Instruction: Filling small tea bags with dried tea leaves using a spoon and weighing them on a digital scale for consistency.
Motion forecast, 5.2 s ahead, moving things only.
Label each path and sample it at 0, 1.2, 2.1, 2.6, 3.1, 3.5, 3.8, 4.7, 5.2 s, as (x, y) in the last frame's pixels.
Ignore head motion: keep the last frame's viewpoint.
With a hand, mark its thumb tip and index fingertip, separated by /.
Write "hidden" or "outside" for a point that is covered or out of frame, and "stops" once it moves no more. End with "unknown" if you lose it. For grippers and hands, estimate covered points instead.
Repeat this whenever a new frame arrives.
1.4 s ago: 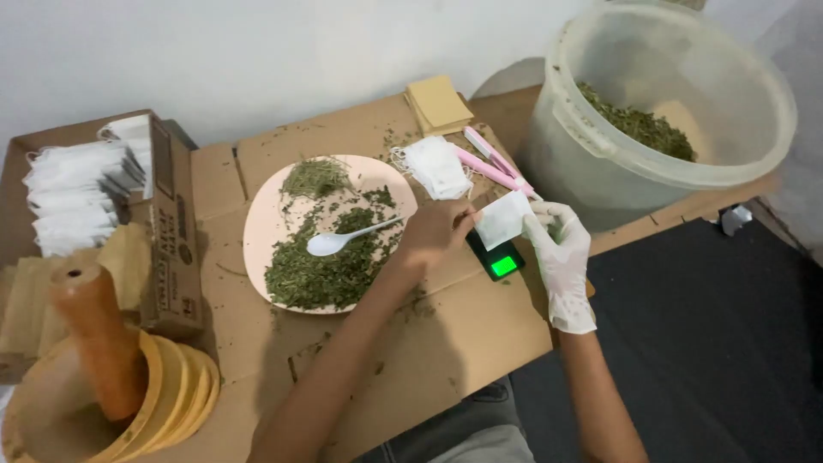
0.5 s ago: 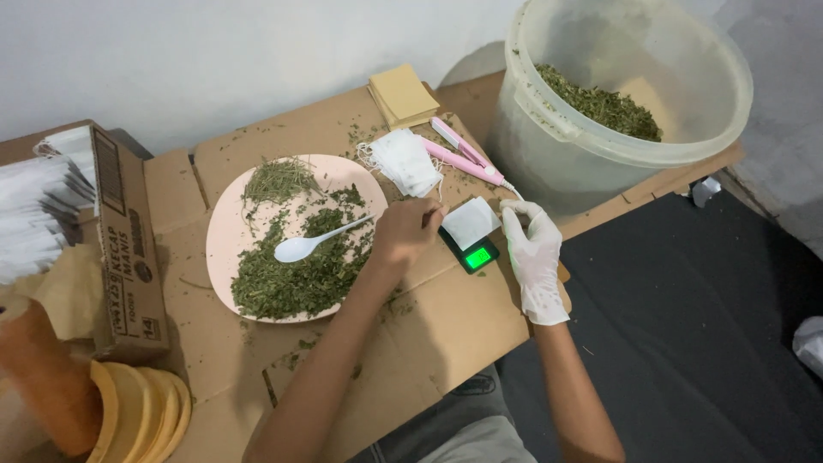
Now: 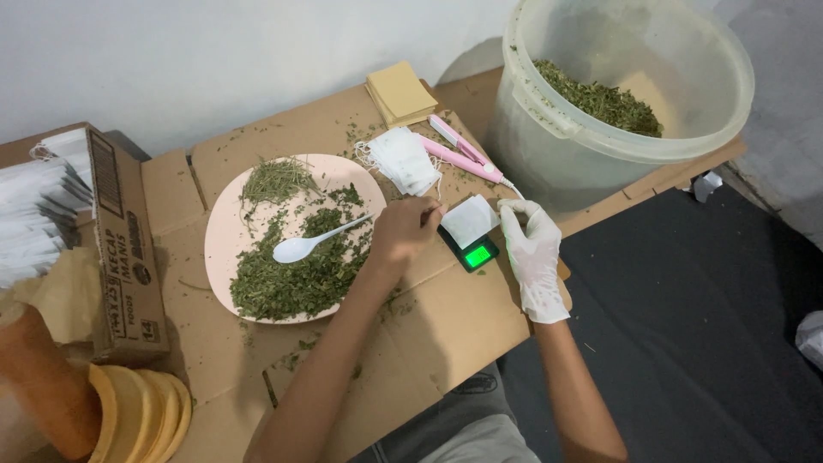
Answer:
white tea bag: (469, 220) (458, 224) (130, 118) outside (21, 246) (30, 246) (30, 247) (38, 248) (25, 251)
left hand: (436, 208)/(439, 218) (445, 207)/(441, 183) (74, 129)/(56, 137) outside outside outside outside outside/(5, 259) outside
right hand: (503, 208)/(503, 206) (476, 203)/(488, 168) (162, 136)/(170, 125) (1, 211)/outside (21, 272)/(43, 240) (11, 278)/(32, 253) (26, 280)/(38, 251) (38, 279)/(42, 255) (17, 281)/(11, 240)

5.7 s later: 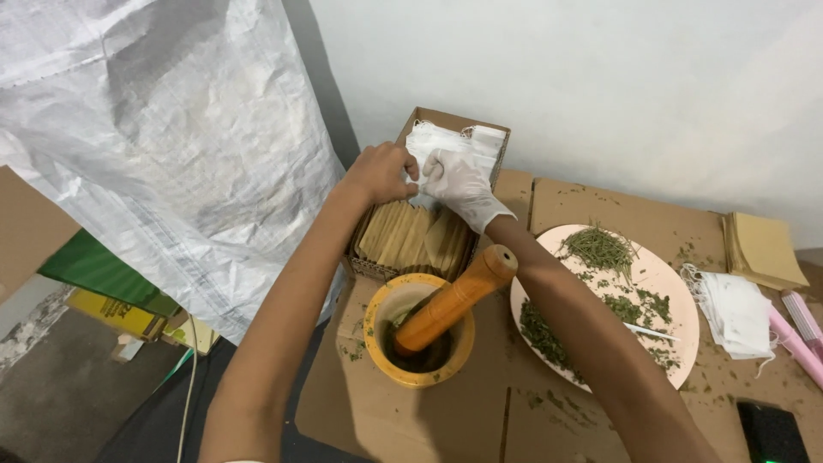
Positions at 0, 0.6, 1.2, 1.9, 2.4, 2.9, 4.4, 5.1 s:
white tea bag: hidden hidden hidden hidden (775, 327) (760, 328) (713, 330) (615, 303)
left hand: (414, 188)/(414, 178) (398, 184)/(396, 177) (403, 174)/(410, 172) (587, 299)/(576, 349) (717, 345)/(749, 330) (729, 328)/(771, 308) (716, 320)/(710, 324) (616, 292)/(609, 290)
right hand: (424, 184)/(424, 176) (423, 194)/(430, 185) (436, 192)/(431, 197) (643, 267)/(614, 264) (809, 352)/(807, 330) (750, 353)/(758, 341) (727, 336)/(744, 323) (623, 311)/(629, 309)

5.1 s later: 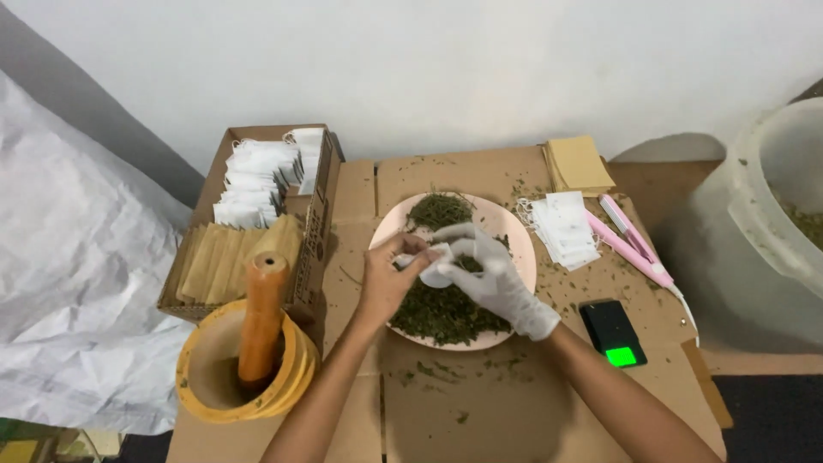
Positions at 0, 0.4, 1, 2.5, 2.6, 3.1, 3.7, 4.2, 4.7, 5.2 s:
white tea bag: (430, 260) (431, 251) (436, 258) (379, 229) (381, 230) (389, 236) (397, 239) (404, 241) (411, 244) (412, 246)
white plastic spoon: (441, 277) (441, 277) (441, 277) (416, 260) (432, 265) (503, 248) (487, 265) (514, 264) (497, 262) (486, 253)
left hand: (433, 249)/(428, 249) (442, 261)/(423, 220) (438, 266)/(438, 240) (393, 237)/(371, 216) (395, 236)/(373, 216) (404, 241)/(384, 218) (410, 246)/(392, 224) (418, 253)/(398, 225) (422, 258)/(406, 225) (425, 256)/(407, 227)
right hand: (436, 266)/(439, 262) (445, 253)/(445, 245) (444, 257)/(445, 252) (426, 249)/(422, 250) (436, 257)/(434, 258) (526, 252)/(513, 246) (504, 275)/(509, 258) (532, 243)/(534, 247) (521, 245)/(520, 245) (512, 251)/(511, 249)

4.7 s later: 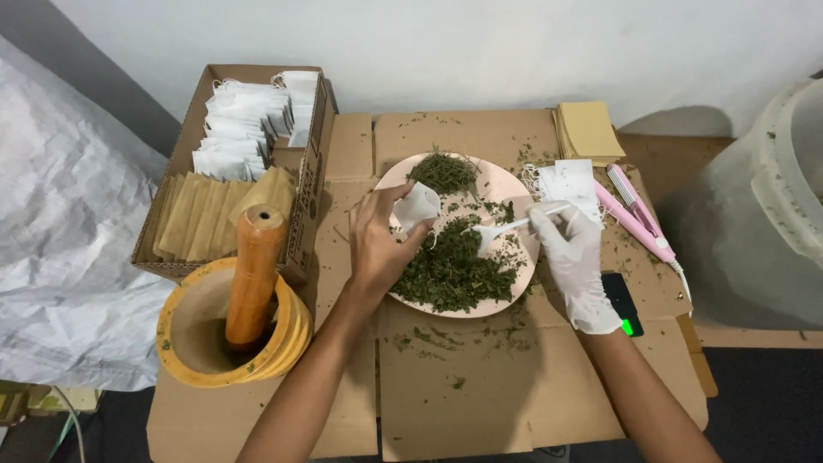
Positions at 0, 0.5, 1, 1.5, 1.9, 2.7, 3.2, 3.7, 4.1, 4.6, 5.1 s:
white plastic spoon: (502, 229) (491, 219) (503, 224) (499, 190) (465, 205) (500, 206) (474, 240) (507, 216) (500, 191) (466, 200) (528, 200)
left hand: (426, 222)/(410, 186) (429, 220)/(410, 187) (431, 221)/(413, 188) (438, 234)/(424, 195) (438, 233)/(424, 196) (422, 217)/(402, 186) (422, 219)/(403, 185) (426, 228)/(410, 189) (438, 233)/(420, 193) (438, 234)/(422, 196) (435, 228)/(412, 189)
right hand: (531, 212)/(530, 212) (521, 218)/(519, 216) (547, 204)/(538, 208) (549, 166)/(536, 174) (469, 210)/(479, 209) (533, 197)/(526, 198) (498, 222)/(493, 224) (546, 188)/(533, 198) (549, 158)/(533, 170) (475, 188)/(474, 210) (561, 181)/(553, 187)

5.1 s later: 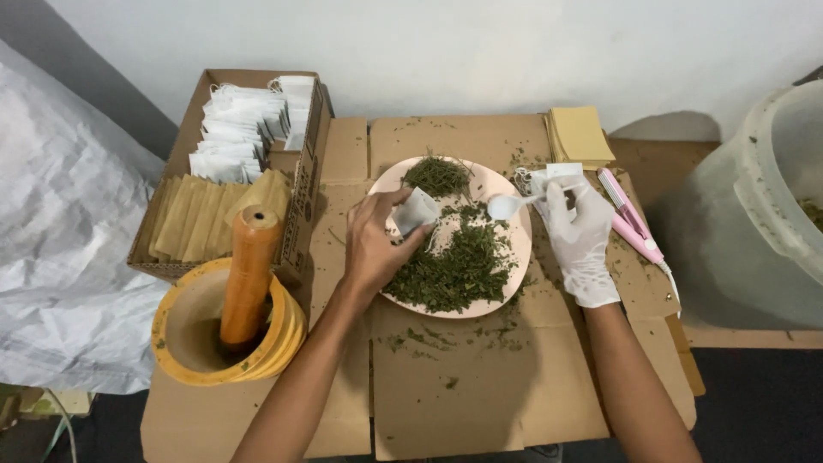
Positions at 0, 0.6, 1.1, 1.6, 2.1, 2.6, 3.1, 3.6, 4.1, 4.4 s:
white plastic spoon: (519, 202) (467, 241) (470, 225) (461, 239) (459, 245) (500, 223) (496, 194) (479, 195) stops
left hand: (428, 230)/(406, 192) (424, 221)/(401, 187) (423, 223)/(400, 187) (421, 224)/(399, 187) (422, 223)/(398, 188) (427, 228)/(405, 191) (435, 237)/(420, 201) stops
right hand: (551, 183)/(544, 190) (502, 222)/(490, 227) (499, 214)/(491, 218) (495, 219)/(484, 225) (482, 229)/(476, 236) (537, 196)/(524, 206) (542, 164)/(526, 174) (511, 162)/(498, 177) (505, 164)/(497, 179) (512, 165)/(500, 178)

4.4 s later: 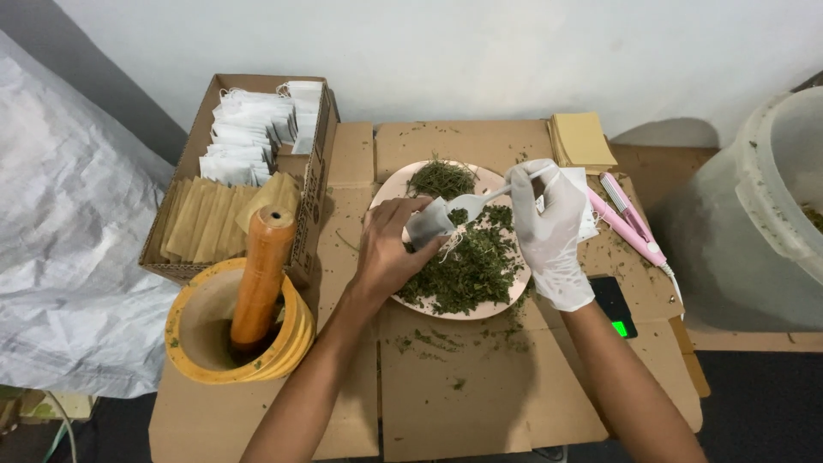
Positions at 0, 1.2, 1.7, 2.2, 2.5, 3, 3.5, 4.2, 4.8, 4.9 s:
white tea bag: (428, 223) (405, 201) (406, 201) (408, 202) (409, 204) (421, 213) (425, 217) (405, 199) stops
white plastic spoon: (486, 197) (445, 247) (486, 218) (462, 242) (487, 230) (509, 196) (472, 200) (458, 226) (460, 252) (460, 252)
left hand: (440, 237)/(428, 202) (421, 213)/(396, 181) (422, 214)/(396, 184) (425, 217)/(399, 187) (426, 219)/(400, 186) (437, 229)/(417, 193) (441, 233)/(423, 196) (418, 214)/(395, 177) (413, 212)/(402, 191) (417, 215)/(402, 198)
right hand: (520, 167)/(507, 180) (468, 235)/(465, 238) (515, 211)/(504, 213) (488, 227)/(482, 229) (524, 206)/(513, 213) (561, 172)/(543, 182) (497, 187)/(488, 198) (492, 212)/(484, 212) (471, 216)/(487, 200) (444, 241)/(467, 211)

